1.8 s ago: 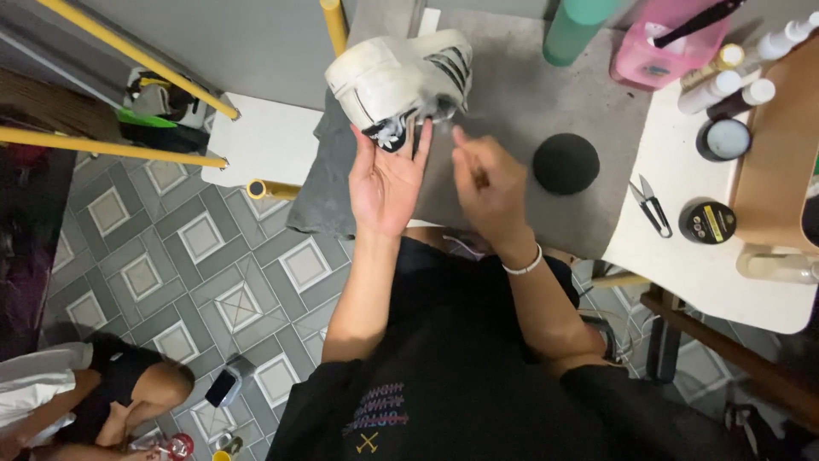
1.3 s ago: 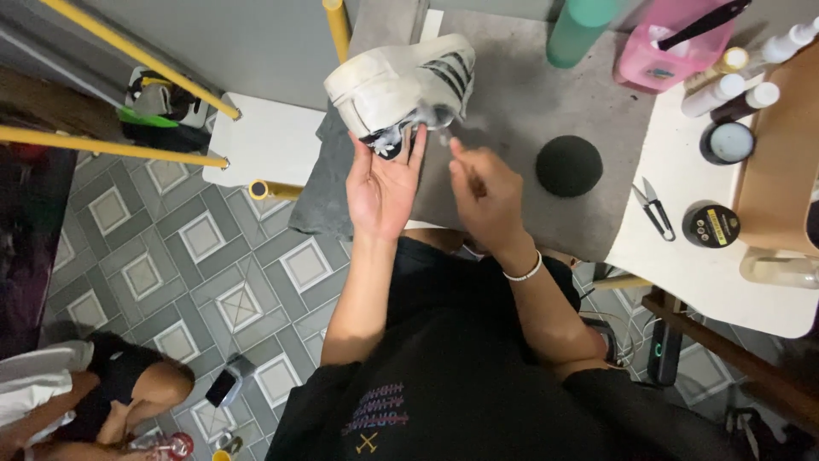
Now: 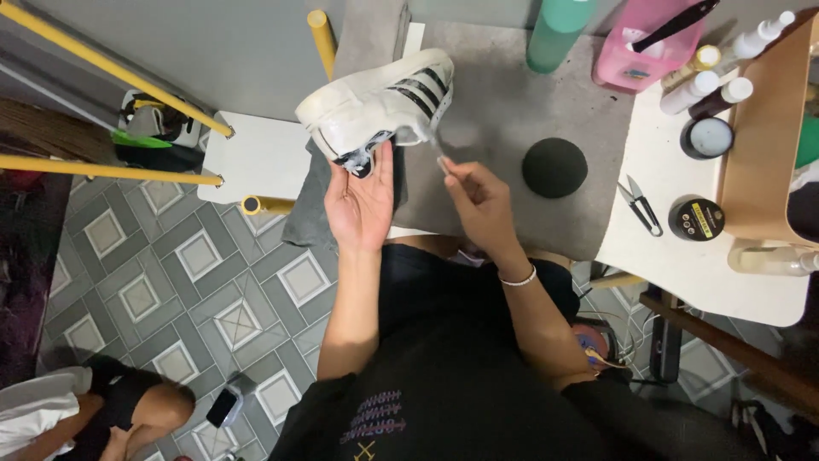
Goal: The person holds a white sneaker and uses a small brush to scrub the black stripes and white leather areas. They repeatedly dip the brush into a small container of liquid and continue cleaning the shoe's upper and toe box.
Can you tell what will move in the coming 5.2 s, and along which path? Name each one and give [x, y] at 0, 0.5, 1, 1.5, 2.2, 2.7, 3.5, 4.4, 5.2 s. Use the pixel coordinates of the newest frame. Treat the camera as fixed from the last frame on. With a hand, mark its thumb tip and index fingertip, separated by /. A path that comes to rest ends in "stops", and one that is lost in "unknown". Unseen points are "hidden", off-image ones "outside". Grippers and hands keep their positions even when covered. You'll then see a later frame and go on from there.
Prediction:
small clear toothbrush: [433, 142] [440, 133] [427, 141] [435, 129] [415, 132] [384, 127] [392, 123] [403, 125] [405, 124]
left hand: [335, 156]/[337, 137] [336, 157]/[337, 139] [334, 158]/[335, 139] [331, 158]/[334, 138] [341, 155]/[346, 131] [345, 151]/[356, 125] [347, 150]/[362, 124] [337, 153]/[348, 129] [335, 161]/[346, 140]
right hand: [444, 174]/[440, 168] [451, 163]/[445, 161] [435, 171]/[434, 170] [449, 160]/[443, 157] [426, 158]/[422, 151] [413, 165]/[405, 163] [417, 157]/[411, 159] [426, 150]/[419, 136] [424, 149]/[417, 140]

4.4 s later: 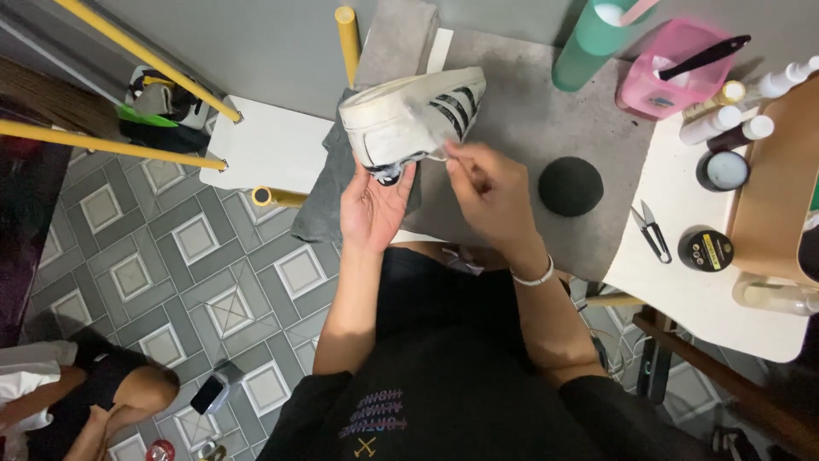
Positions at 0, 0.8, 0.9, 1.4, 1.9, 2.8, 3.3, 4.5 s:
small clear toothbrush: [431, 134] [432, 134] [423, 138] [394, 158] [398, 167] [401, 185] [394, 157] [397, 155]
right hand: [451, 162]/[446, 147] [449, 160]/[443, 150] [438, 168]/[438, 154] [428, 187]/[417, 185] [427, 198]/[425, 205] [426, 203]/[430, 218] [430, 187]/[427, 193] [426, 181]/[424, 173]

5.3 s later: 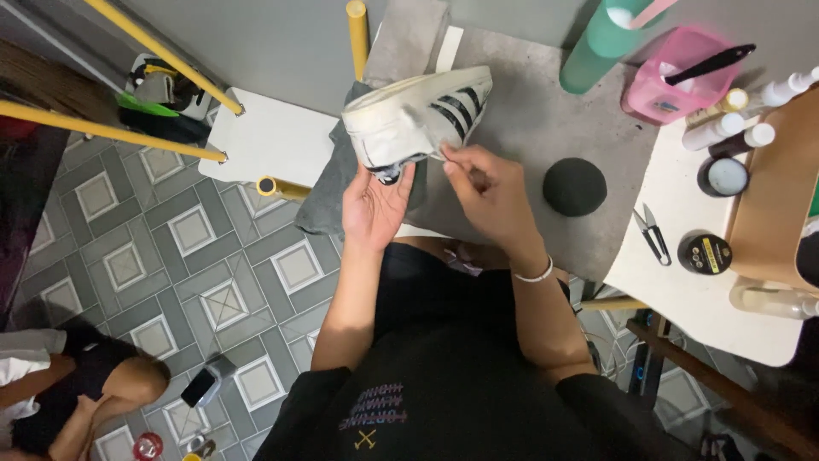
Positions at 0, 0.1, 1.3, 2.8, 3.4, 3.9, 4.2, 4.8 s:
small clear toothbrush: [424, 133] [443, 110] [465, 120] [473, 104] [434, 132] [405, 139] [411, 134] [416, 134]
left hand: [361, 157]/[372, 135] [361, 157]/[374, 137] [357, 157]/[369, 138] [363, 159]/[373, 137] [369, 158]/[380, 135] [370, 157]/[384, 135] [373, 156]/[389, 132] [366, 160]/[379, 137]
right hand: [450, 160]/[447, 153] [460, 145]/[458, 138] [489, 147]/[483, 144] [492, 126]/[482, 121] [450, 154]/[443, 144] [426, 168]/[420, 164] [439, 159]/[427, 158] [430, 158]/[425, 146]

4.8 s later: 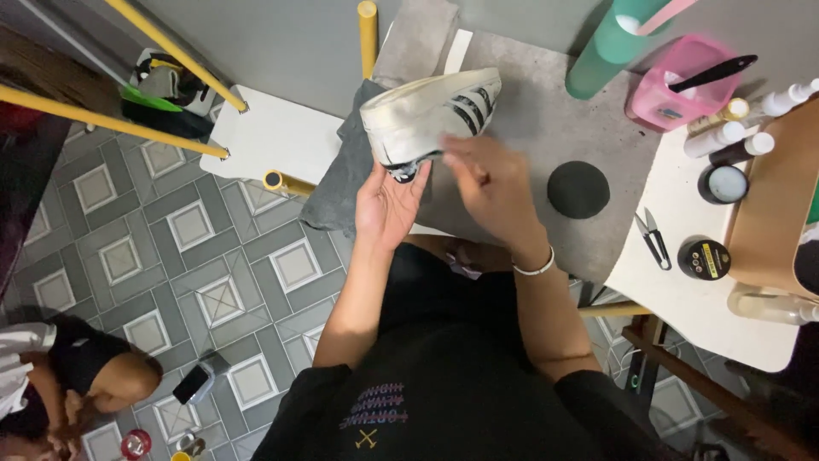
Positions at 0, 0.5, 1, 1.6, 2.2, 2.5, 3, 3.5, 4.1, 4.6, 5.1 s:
small clear toothbrush: [431, 129] [419, 133] [433, 123] [445, 123] [484, 98] [470, 109] [473, 108] [455, 99] [455, 99] [429, 106] [424, 115]
left hand: [377, 155]/[390, 133] [368, 161]/[378, 140] [364, 161]/[375, 145] [362, 161]/[375, 148] [361, 162]/[370, 146] [362, 161]/[370, 147] [361, 162]/[369, 146] [361, 161]/[369, 144] [362, 159]/[373, 145] stops
right hand: [444, 154]/[439, 141] [439, 159]/[436, 153] [453, 150]/[449, 144] [462, 146]/[458, 140] [502, 124]/[496, 121] [488, 135]/[485, 131] [486, 131]/[483, 127] [477, 126]/[468, 120] [476, 122]/[468, 113] [452, 128]/[443, 123] [447, 139]/[440, 131]

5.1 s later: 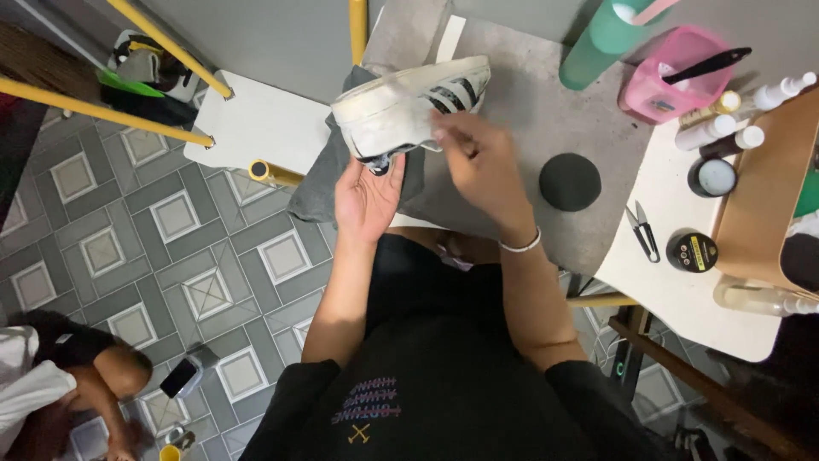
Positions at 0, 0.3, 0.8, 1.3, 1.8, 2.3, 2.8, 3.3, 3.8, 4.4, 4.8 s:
small clear toothbrush: [416, 106] [388, 118] [378, 130] [391, 119] [425, 133] [444, 125] [465, 116] [476, 107] [454, 123] [477, 112] [473, 111]
right hand: [440, 131]/[433, 123] [421, 145]/[412, 142] [413, 149]/[400, 160] [423, 144]/[419, 146] [442, 153]/[435, 147] [463, 145]/[461, 145] [488, 133]/[478, 136] [493, 136]/[488, 138] [462, 152]/[464, 146] [485, 137]/[483, 134] [483, 136]/[481, 135]

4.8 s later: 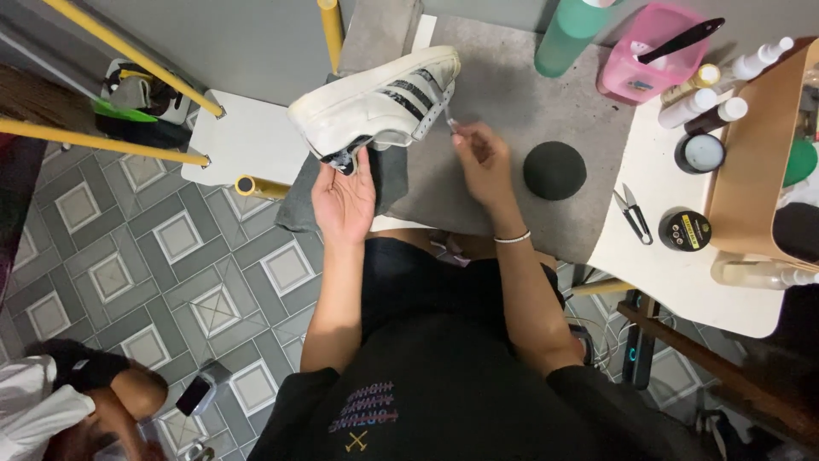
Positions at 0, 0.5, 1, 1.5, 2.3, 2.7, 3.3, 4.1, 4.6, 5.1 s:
white sneaker with black stripes: [374, 105] [376, 105] [374, 105] [379, 109] [385, 128] [387, 127] [384, 123] [381, 121] stops
small clear toothbrush: [447, 109] [449, 106] hidden hidden [424, 137] [423, 139] [435, 141] [448, 139] [452, 134] [455, 126]
left hand: [325, 156]/[332, 138] [327, 158]/[333, 139] [327, 159]/[336, 136] [333, 165]/[343, 139] [336, 176]/[340, 157] [337, 179]/[341, 164] [333, 177]/[335, 160] [332, 175]/[338, 160] stops

